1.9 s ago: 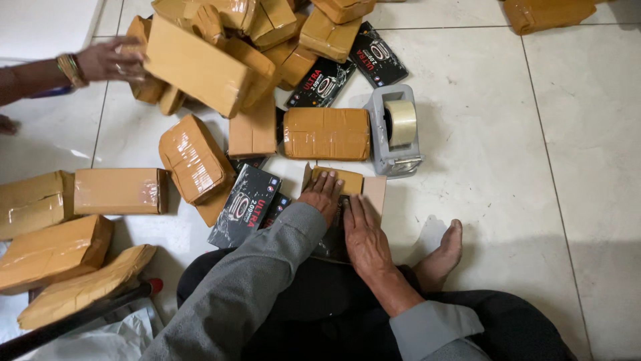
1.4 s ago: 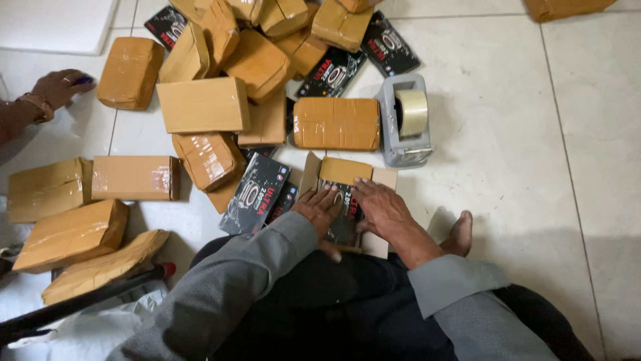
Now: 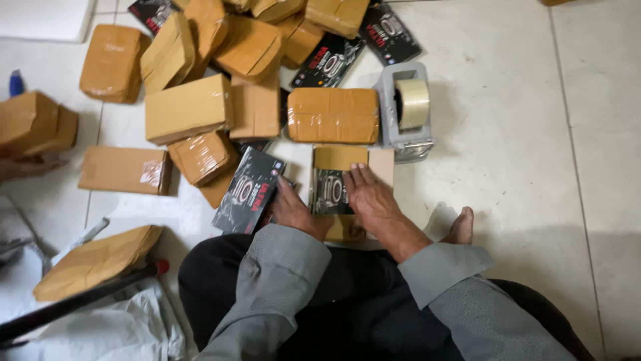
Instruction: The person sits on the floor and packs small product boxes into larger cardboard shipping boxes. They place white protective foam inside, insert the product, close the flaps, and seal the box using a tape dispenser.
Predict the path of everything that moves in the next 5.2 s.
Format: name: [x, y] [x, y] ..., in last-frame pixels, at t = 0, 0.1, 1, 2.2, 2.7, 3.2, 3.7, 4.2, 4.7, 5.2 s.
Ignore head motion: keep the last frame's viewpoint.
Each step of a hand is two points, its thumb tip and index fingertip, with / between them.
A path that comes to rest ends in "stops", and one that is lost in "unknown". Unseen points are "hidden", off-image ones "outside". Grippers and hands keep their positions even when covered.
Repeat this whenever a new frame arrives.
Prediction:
tan cardboard shipping box with center-seam flaps: [349, 193] [348, 192] [346, 185] [348, 194] [340, 188] [346, 188] [352, 190] [352, 185] [349, 179] [350, 176]
left hand: [331, 217]/[298, 183] [329, 222]/[298, 191] [358, 227]/[344, 176] [356, 200]/[347, 171] [349, 178]/[335, 175] [351, 183]/[335, 174] [359, 179]/[331, 181] [360, 176]/[335, 146] [364, 188]/[356, 156] [350, 181]/[352, 164]
right hand: [357, 218]/[347, 171] [359, 226]/[347, 172] [361, 199]/[370, 181] [347, 216]/[377, 177] [330, 220]/[374, 166] [338, 220]/[387, 169] [346, 214]/[378, 179] [357, 217]/[379, 183] [356, 240]/[355, 206] [367, 225]/[353, 204]

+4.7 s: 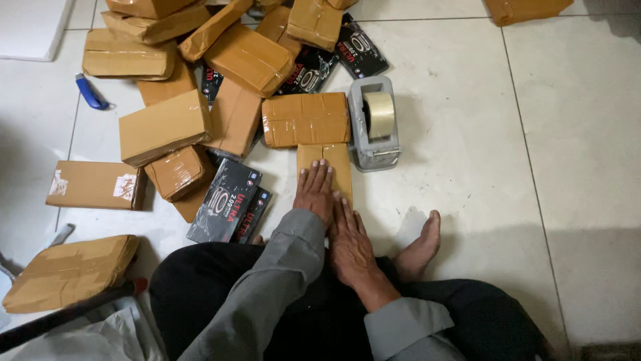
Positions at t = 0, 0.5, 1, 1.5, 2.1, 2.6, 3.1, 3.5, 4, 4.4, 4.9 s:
tan cardboard shipping box with center-seam flaps: [324, 187] [327, 185] [325, 189] [322, 192] [328, 199] [331, 192] [326, 182] [325, 179] [324, 179] [325, 176] [321, 163]
orange-brown taped parcel: [306, 119] [306, 119] [306, 119] [306, 119] [296, 120] [294, 10] stops
gray tape dispenser with clear tape roll: [374, 123] [374, 123] [374, 123] [374, 123] [374, 123] [374, 123] [374, 123] [374, 123] [374, 123] [372, 128] [366, 135]
left hand: [339, 195]/[331, 166] [328, 191]/[330, 175] [320, 215]/[331, 187] [330, 210]/[329, 186] [339, 217]/[334, 189] [333, 217]/[337, 190] [340, 206]/[332, 176] [341, 210]/[328, 172] [343, 223]/[328, 171] [351, 215]/[328, 164] [369, 177]/[333, 155]
right hand: [333, 244]/[331, 211] [342, 230]/[329, 209] [346, 222]/[353, 206] [348, 220]/[351, 209] [286, 153]/[264, 91] [314, 96]/[320, 54] [351, 215]/[349, 185] [395, 161]/[402, 158] [379, 140]/[394, 146] [379, 125]/[389, 136] [370, 139]/[378, 148]

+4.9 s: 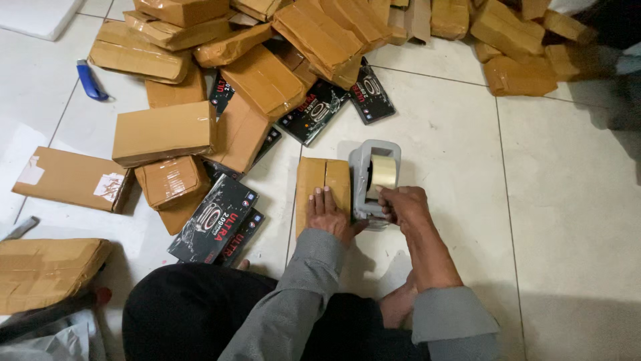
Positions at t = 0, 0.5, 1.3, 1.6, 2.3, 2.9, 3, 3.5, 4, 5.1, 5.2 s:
tan cardboard shipping box with center-seam flaps: [324, 201] [322, 201] [325, 204] [325, 206] [329, 204] [325, 204] [325, 206] [330, 217] stops
gray tape dispenser with clear tape roll: [376, 183] [374, 184] [385, 194] stops
left hand: [370, 226]/[337, 194] [364, 225]/[337, 205] [363, 231]/[331, 203] [357, 237]/[332, 209] [345, 233]/[336, 192] [322, 228]/[332, 202] [320, 237]/[332, 205] [343, 271]/[334, 211] [348, 261]/[332, 223] [351, 242]/[331, 203] [351, 241]/[332, 202]
right hand: [378, 188]/[385, 199] [375, 213]/[382, 225] [376, 268]/[382, 284] [372, 266]/[378, 282] [369, 262]/[372, 278] [369, 262]/[371, 278] [367, 262]/[371, 278] [368, 264]/[370, 279] [366, 265]/[365, 279] stops

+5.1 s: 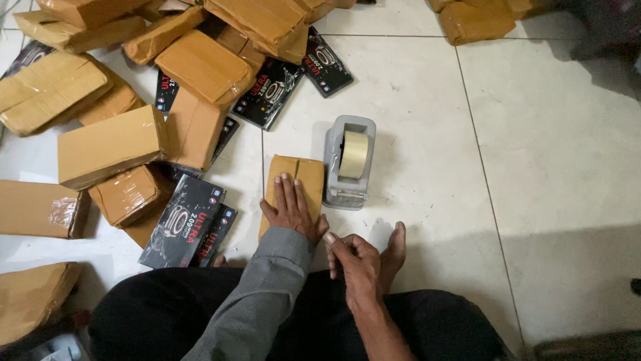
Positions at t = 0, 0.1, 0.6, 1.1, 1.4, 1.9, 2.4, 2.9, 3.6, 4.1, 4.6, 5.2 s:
tan cardboard shipping box with center-seam flaps: [292, 201] [294, 199] [293, 198] [294, 196] [288, 193] [282, 267] [307, 287] [313, 301] [319, 309] [322, 301] [325, 302] [314, 326]
left hand: [322, 215]/[295, 180] [321, 214]/[296, 178] [321, 212]/[297, 176] [324, 211]/[296, 173] [317, 216]/[295, 170] [306, 309]/[306, 240] [340, 315]/[336, 271] [326, 304]/[286, 247] [336, 298]/[293, 272] [332, 290]/[297, 268] [331, 289]/[303, 272] [304, 347]/[282, 308]
right hand: [330, 237]/[336, 250] [331, 239]/[338, 253] [336, 243]/[339, 253] [336, 243]/[343, 238] [335, 240]/[338, 231] [366, 235]/[368, 222] [354, 241]/[362, 237] [344, 249]/[360, 242] [349, 257]/[375, 243] [349, 254]/[360, 246] [349, 252]/[359, 246] [376, 249]/[375, 237]

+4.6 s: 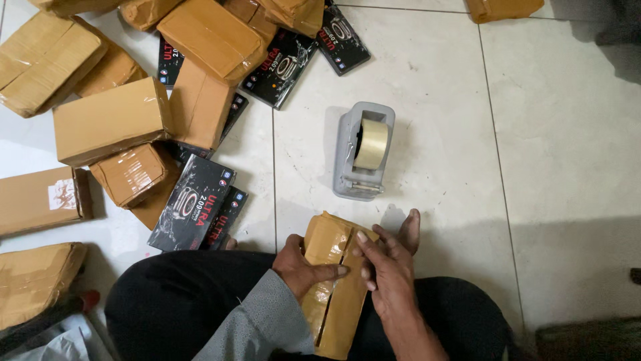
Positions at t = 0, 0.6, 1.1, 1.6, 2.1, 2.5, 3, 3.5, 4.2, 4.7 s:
tan cardboard shipping box with center-seam flaps: [335, 284] [330, 309] [323, 325] [324, 247] [354, 244] [360, 258] [361, 268] [364, 264] [368, 259] [371, 255]
left hand: [343, 272]/[312, 253] [319, 330]/[297, 292] [317, 351]/[307, 348] [325, 224]/[304, 225] [356, 252]/[352, 226] [361, 239]/[353, 227] [344, 344]/[361, 260] [351, 322]/[379, 255] [354, 316]/[388, 249] [357, 316]/[389, 246]
right hand: [362, 236]/[370, 229] [390, 234]/[387, 221] [388, 235]/[407, 214] [390, 223]/[390, 212] [385, 234]/[406, 213] [386, 252]/[400, 226] [386, 258]/[403, 229] [388, 255]/[399, 231] [386, 276]/[412, 258] [384, 297]/[417, 274]

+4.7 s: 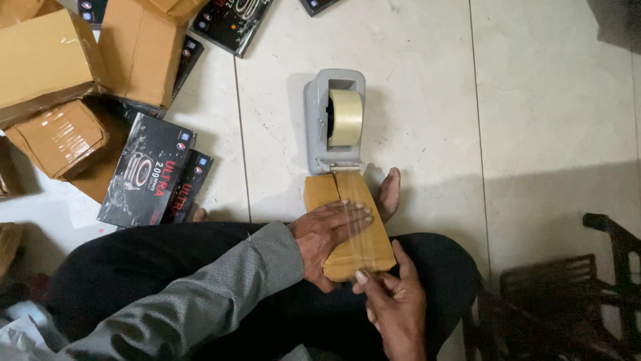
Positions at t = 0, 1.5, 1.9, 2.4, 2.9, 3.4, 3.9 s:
tan cardboard shipping box with center-seam flaps: [348, 226] [345, 221] [345, 224] [344, 222] [345, 221] [344, 225] [329, 230]
gray tape dispenser with clear tape roll: [335, 122] [335, 122] [335, 122] [335, 122] [335, 122] [335, 99] [334, 87]
left hand: [331, 287]/[367, 216] [330, 286]/[366, 216] [333, 285]/[363, 213] [328, 282]/[362, 212] [337, 280]/[350, 207] [333, 171]/[306, 125] [324, 189]/[296, 184]
right hand: [361, 271]/[394, 244] [341, 286]/[381, 196] [374, 185]/[381, 183] [346, 192]/[372, 194] [330, 193]/[365, 193] [323, 194]/[344, 178] [323, 195]/[347, 202]

